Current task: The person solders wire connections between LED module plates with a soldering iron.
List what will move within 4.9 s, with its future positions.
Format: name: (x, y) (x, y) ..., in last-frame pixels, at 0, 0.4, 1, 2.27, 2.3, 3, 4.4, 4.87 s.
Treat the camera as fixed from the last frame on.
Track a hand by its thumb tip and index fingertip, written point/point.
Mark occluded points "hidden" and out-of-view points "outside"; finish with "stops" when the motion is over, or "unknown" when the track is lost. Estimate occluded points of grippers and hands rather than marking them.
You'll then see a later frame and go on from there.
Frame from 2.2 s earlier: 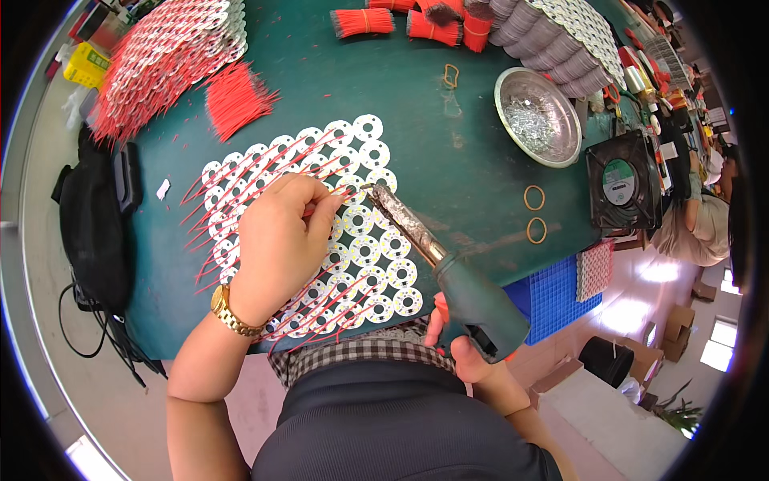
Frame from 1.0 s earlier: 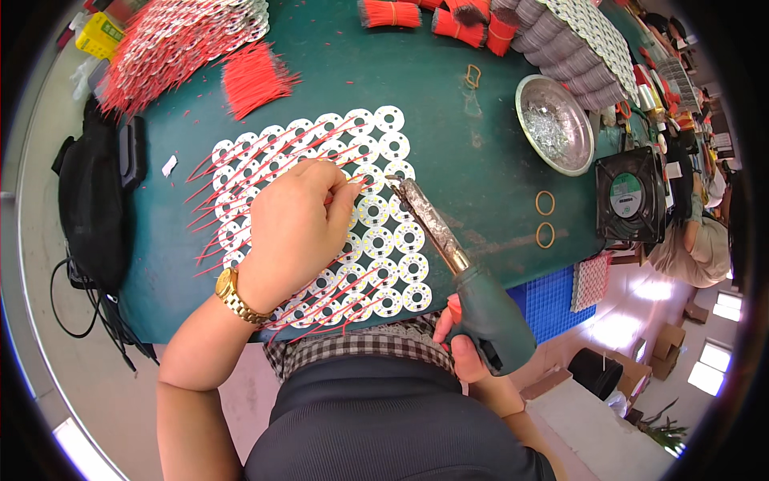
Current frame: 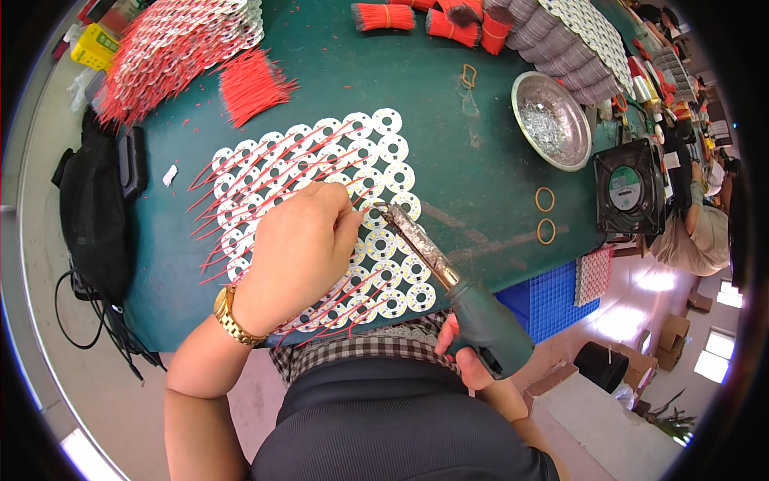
green soldering gun: (460, 293) (458, 291) (448, 302) (461, 306) (462, 306) (470, 311) (456, 321) (475, 326)
small bunch of red wires: (361, 209) (361, 210) (361, 211) (371, 222) (371, 222) (371, 222) (371, 237) hidden
right hand: (452, 355)/(450, 313) (464, 348)/(447, 330) (431, 356)/(438, 321) (447, 369)/(446, 345) (445, 369)/(444, 347) (445, 368)/(449, 332) (447, 371)/(441, 356) (450, 390)/(452, 338)

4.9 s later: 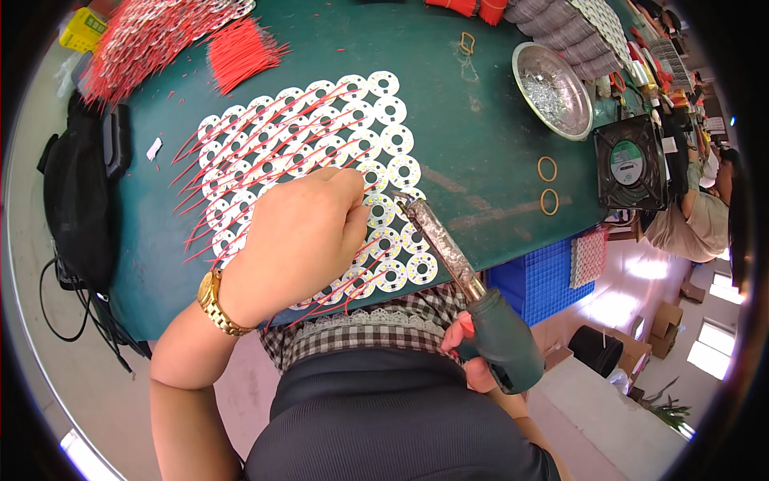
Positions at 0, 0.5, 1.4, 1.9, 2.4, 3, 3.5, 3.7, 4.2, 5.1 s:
green soldering gun: (478, 301) (526, 260) (540, 248) (532, 248) (516, 255) (484, 311) (478, 305) (479, 305) (480, 301) (514, 317)
small bunch of red wires: hidden hidden hidden hidden (302, 94) (358, 211) (370, 213) (369, 213) (370, 212) (389, 227)
left hand: (356, 208)/(342, 211) (333, 170)/(314, 173) (243, 67)/(241, 59) (226, 33)/(219, 20) (303, 95)/(300, 100) (359, 216)/(355, 219) (356, 224)/(356, 221) (355, 224)/(354, 222) (360, 221)/(357, 222) (373, 234)/(370, 233)
right hand: (454, 370)/(454, 314) (508, 337)/(491, 273) (522, 326)/(504, 268) (515, 325)/(493, 266) (506, 336)/(483, 273) (461, 365)/(452, 327) (466, 371)/(460, 326) (466, 374)/(463, 338) (465, 366)/(468, 334) (494, 375)/(481, 350)

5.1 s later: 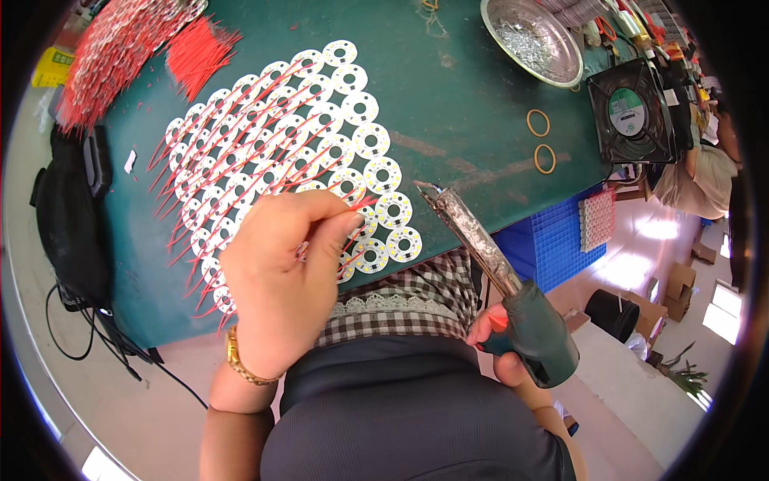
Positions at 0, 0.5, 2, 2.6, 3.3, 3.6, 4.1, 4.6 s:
green soldering gun: (515, 292) (502, 295) (487, 325) (506, 323) (490, 321) (488, 321) (493, 325) (512, 328)
small bunch of red wires: (357, 207) (366, 214) hidden (384, 263) (378, 249) (379, 247) (379, 247) (391, 267)
left hand: (342, 217)/(336, 216) (360, 222)/(354, 230) unknown
right hand: (497, 358)/(483, 329) (486, 370)/(475, 315) (481, 375)/(469, 349) (474, 387)/(479, 346) (476, 381)/(472, 346) (475, 379)/(477, 349) (467, 377)/(472, 347) (479, 388)/(482, 350)

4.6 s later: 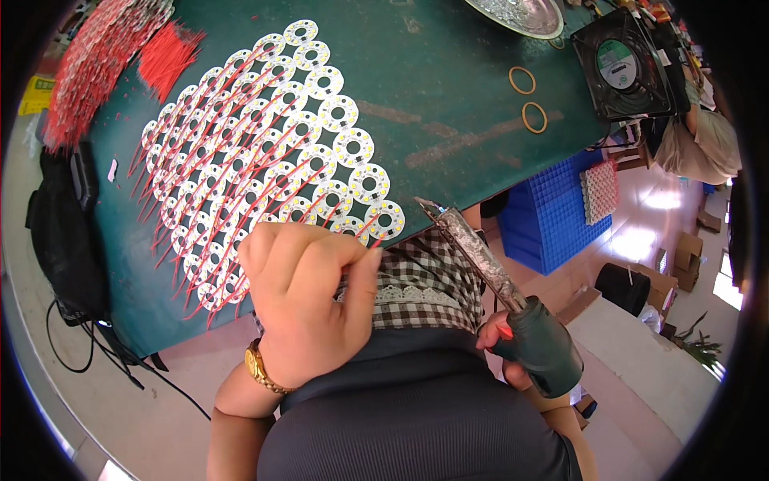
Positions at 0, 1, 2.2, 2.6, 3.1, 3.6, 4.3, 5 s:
green soldering gun: (519, 307) (501, 309) (506, 285) (493, 278) (501, 284) (527, 237) (519, 187) (463, 111)
panel of white round LED plates: (246, 164) (246, 164) (246, 164) (246, 164) (246, 164) (245, 165) (250, 216) (250, 216)
small bunch of red wires: (374, 245) (385, 228) (370, 191) (375, 190) hidden hidden hidden hidden
small bunch of red wires: hidden hidden hidden hidden hidden hidden (188, 64) (227, 58)
left hand: (362, 244)/(356, 264) (373, 238)/(365, 247) (367, 198)/(354, 208) (367, 200)/(353, 206) (369, 198)/(353, 206) (350, 231)/(299, 130) (194, 75)/(183, 75) (213, 65)/(214, 72)
right hand: (487, 375)/(488, 333) (484, 364)/(482, 335) (496, 367)/(483, 311) (487, 366)/(479, 317) (484, 357)/(482, 311) (515, 330)/(498, 261) (515, 283)/(491, 225) (467, 217)/(437, 161)

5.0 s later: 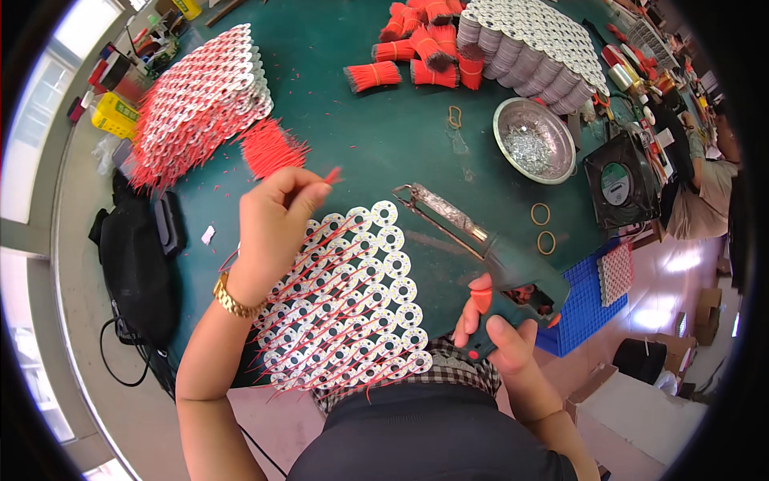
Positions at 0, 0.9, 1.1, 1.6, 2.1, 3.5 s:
green soldering gun: (495, 250) (472, 263) (470, 261) (462, 267) (494, 274) (467, 279)
small bunch of red wires: (329, 179) (372, 201) (373, 200) (373, 201) (368, 197) (378, 221)
left hand: (318, 183)/(317, 188) (365, 207)/(357, 213) (365, 207)/(356, 214) (366, 209)/(358, 214) (360, 204)/(351, 210) (369, 223)/(358, 228)
right hand: (491, 320)/(475, 281) (472, 335)/(462, 302) (472, 330)/(462, 311) (459, 341)/(466, 315) (472, 353)/(471, 301) (453, 351)/(452, 326)

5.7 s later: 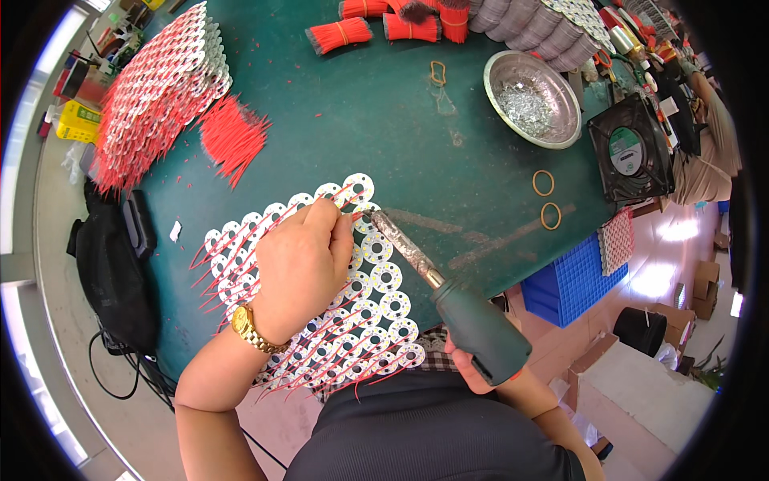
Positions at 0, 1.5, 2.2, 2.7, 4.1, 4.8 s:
green soldering gun: (446, 292) (485, 283) (481, 298) (467, 298) (473, 321) (469, 314)
small bunch of red wires: hidden (354, 216) (362, 219) (360, 219) (366, 241) (367, 245)
right hand: (445, 356)/(437, 325) (455, 360)/(464, 305) (469, 377)/(468, 318) (465, 375)/(459, 332) (469, 396)/(465, 346) (473, 386)/(464, 359)

